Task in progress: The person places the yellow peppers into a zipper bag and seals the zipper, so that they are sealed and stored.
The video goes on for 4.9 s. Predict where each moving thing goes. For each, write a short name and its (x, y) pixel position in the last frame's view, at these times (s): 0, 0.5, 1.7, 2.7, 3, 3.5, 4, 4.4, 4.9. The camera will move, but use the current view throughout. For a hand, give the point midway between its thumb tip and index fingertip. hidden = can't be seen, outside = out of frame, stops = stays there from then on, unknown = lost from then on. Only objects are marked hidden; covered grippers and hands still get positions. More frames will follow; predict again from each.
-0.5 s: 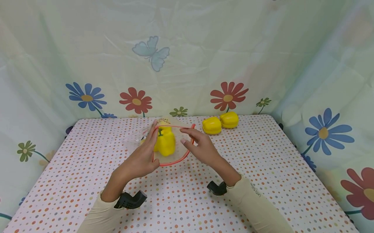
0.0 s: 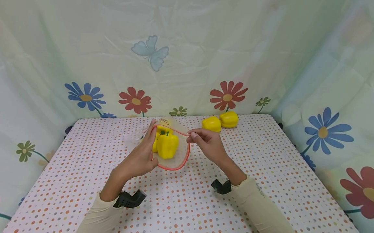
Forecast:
right hand: (198, 135) (207, 131) (230, 119) (224, 117) (224, 119) stops

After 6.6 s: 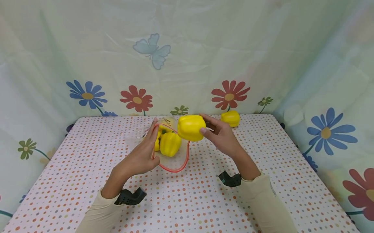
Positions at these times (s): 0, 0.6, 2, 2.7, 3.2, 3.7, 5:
yellow bell pepper: (191, 127) (181, 143) (171, 151) (175, 151) (174, 149) (175, 157) (175, 157)
right hand: (208, 122) (196, 135) (183, 144) (183, 142) (188, 135) (189, 137) (212, 131)

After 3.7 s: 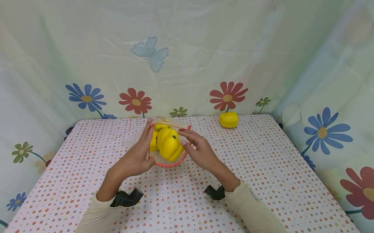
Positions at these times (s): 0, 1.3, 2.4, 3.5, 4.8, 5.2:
yellow bell pepper: (228, 120) (228, 120) (228, 120) (227, 120) (227, 122) (221, 122)
right hand: (188, 138) (210, 132) (241, 111) (245, 114) (244, 117) (237, 116)

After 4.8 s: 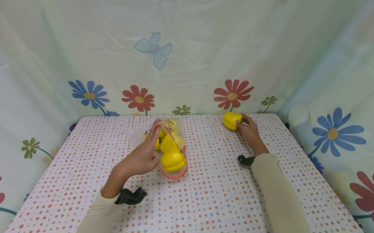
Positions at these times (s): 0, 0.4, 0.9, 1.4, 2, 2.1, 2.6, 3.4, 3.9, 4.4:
yellow bell pepper: (231, 121) (225, 121) (216, 121) (209, 124) (202, 129) (202, 130) (194, 140) (175, 157) (174, 156) (171, 150)
right hand: (248, 116) (241, 115) (233, 117) (226, 120) (220, 125) (219, 126) (212, 135) (192, 151) (191, 148) (188, 147)

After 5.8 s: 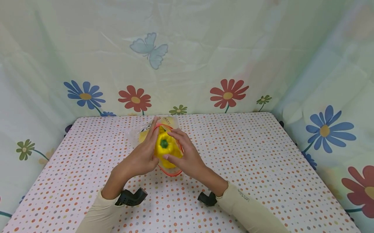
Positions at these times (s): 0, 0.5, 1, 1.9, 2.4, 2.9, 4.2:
yellow bell pepper: (169, 139) (169, 139) (169, 139) (169, 139) (171, 138) (174, 137) (182, 136)
yellow bell pepper: (168, 163) (168, 163) (168, 163) (168, 163) (167, 155) (167, 149) (170, 143)
yellow bell pepper: (166, 146) (162, 145) (162, 145) (162, 145) (154, 141) (146, 148) (153, 143)
left hand: (166, 141) (165, 141) (163, 140) (161, 140) (157, 137) (155, 139) (151, 151)
right hand: (174, 145) (189, 140) (187, 146) (188, 150) (195, 143) (206, 132) (212, 126)

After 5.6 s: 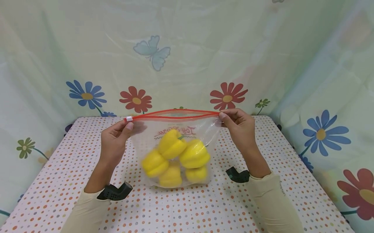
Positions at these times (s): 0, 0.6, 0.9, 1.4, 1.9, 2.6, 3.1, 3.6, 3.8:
yellow bell pepper: (172, 144) (171, 145) (171, 147) (170, 148) (170, 148) (168, 149) stops
left hand: (144, 123) (147, 124) (146, 125) (149, 127) (150, 128) (141, 124) (136, 123) stops
right hand: (229, 114) (212, 106) (174, 116) (151, 125) (152, 128) (170, 124) (188, 123) (199, 122) (199, 123)

